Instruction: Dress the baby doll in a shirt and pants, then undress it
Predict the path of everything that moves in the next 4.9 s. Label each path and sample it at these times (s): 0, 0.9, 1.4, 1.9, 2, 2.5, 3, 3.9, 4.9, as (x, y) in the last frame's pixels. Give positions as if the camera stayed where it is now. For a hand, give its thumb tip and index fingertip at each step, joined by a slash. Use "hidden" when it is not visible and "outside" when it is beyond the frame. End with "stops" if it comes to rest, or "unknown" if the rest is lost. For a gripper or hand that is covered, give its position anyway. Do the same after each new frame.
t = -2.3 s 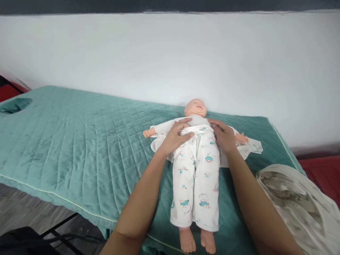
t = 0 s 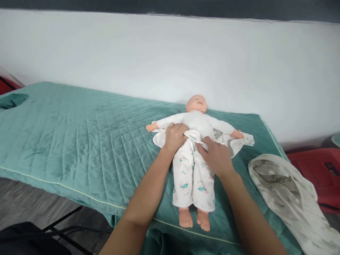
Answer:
white baby pants with teal print: (194, 169) (195, 173) (195, 176) (195, 167) (194, 161) (194, 161) (194, 166) (194, 168) (193, 172)
left hand: (188, 130)/(186, 132) (179, 150)/(180, 152) (180, 148)/(181, 148) (182, 139)/(183, 139) (183, 135)/(183, 134) (186, 146)/(184, 146) (184, 153)/(181, 147) (183, 164)/(181, 160) (184, 170)/(182, 167)
right hand: (198, 144)/(203, 146) (201, 147)/(202, 145) (205, 163)/(206, 165) (204, 147)/(207, 152) (203, 141)/(205, 146) (202, 141)/(205, 143) (211, 153)/(216, 164) (208, 158)/(207, 156) (208, 166)/(207, 169)

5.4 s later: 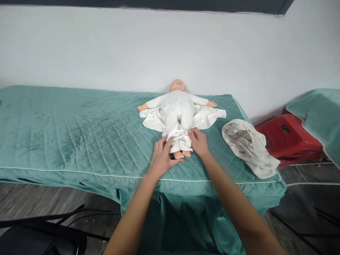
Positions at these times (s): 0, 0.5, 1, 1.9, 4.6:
white baby pants with teal print: (180, 140) (180, 139) (180, 141) (182, 163) hidden
left hand: (182, 160)/(174, 138) (183, 156)/(174, 138) (181, 155)/(173, 137) (165, 181)/(172, 166) unknown
right hand: (189, 131)/(189, 137) (189, 132)/(190, 138) (183, 154)/(187, 139) (195, 166)/(190, 156) unknown

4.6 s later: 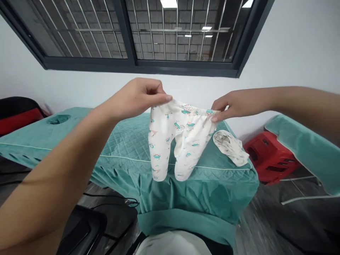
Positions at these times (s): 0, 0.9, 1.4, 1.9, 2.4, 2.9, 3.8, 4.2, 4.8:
baby doll: (183, 119) (183, 119) (182, 120) (176, 117) (146, 118) (142, 117) stops
white baby pants with teal print: (180, 131) (173, 121) (161, 133) (161, 133) (161, 133) (161, 133) (165, 138) stops
left hand: (169, 98)/(160, 102) (172, 128)/(169, 129) (175, 126)/(175, 125) (170, 116)/(173, 119) (139, 115)/(142, 120) (135, 120)/(133, 122) (161, 135)/(162, 133) stops

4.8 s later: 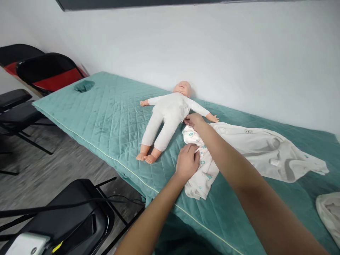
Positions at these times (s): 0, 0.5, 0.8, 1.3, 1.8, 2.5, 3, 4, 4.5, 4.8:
white baby pants with teal print: (203, 164) (203, 166) (203, 166) (203, 167) (203, 167) (204, 168) (204, 168) (223, 172) (247, 183) (268, 177)
white baby shirt with teal print: (260, 150) (260, 150) (260, 150) (260, 150) (260, 150) (260, 150) (260, 150) (251, 150) (259, 153) (273, 174)
left hand: (198, 152)/(201, 150) (198, 152)/(200, 150) (197, 152)/(200, 150) (198, 153)/(201, 151) (198, 152)/(201, 150) (198, 152)/(201, 150) (198, 152)/(201, 150) (223, 169)/(226, 156) (230, 168)/(243, 170) (243, 159)/(251, 160)
right hand: (184, 118)/(185, 115) (182, 110)/(183, 111) (181, 113)/(183, 111) (182, 111)/(186, 110) (185, 115)/(186, 115) (182, 113)/(183, 112) (186, 114)/(185, 114) (250, 136)/(250, 131) (261, 139)/(255, 134) (275, 176)/(258, 169)

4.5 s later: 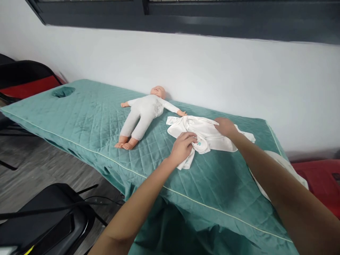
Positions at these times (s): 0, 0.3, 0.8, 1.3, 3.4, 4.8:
white baby pants with teal print: (194, 147) (200, 138) (224, 144) (176, 146) (55, 217) (55, 217)
white baby shirt with teal print: (212, 135) (205, 137) (221, 150) (175, 150) hidden hidden
cream baby shirt: (287, 170) (287, 170) (287, 170) (287, 170) (277, 188) (206, 153)
cream baby pants: hidden hidden hidden hidden (270, 170) (203, 141)
left hand: (189, 145)/(198, 144) (196, 136)/(201, 136) (224, 142)/(227, 135) (175, 151)/(171, 141) (203, 150)/(205, 144) (193, 145)/(197, 144)
right hand: (216, 126)/(213, 123) (211, 141)/(204, 141) (210, 150)/(205, 138) (185, 166)/(179, 148) (280, 183)/(292, 176) (196, 148)/(204, 134)

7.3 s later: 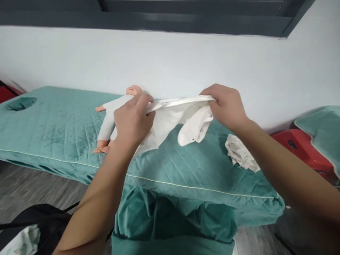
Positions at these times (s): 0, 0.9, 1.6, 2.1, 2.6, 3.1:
cream baby shirt: (173, 119) (182, 142) (184, 132) stops
left hand: (152, 109)/(152, 105) (175, 134)/(176, 132) (177, 121)/(174, 114) (177, 120)/(174, 116) (177, 120)/(173, 116) (178, 126)/(172, 120)
right hand: (213, 102)/(199, 99) (186, 136)/(186, 128) (187, 123)/(193, 114) (187, 122)/(191, 117) (187, 123)/(191, 117) (185, 130)/(190, 123)

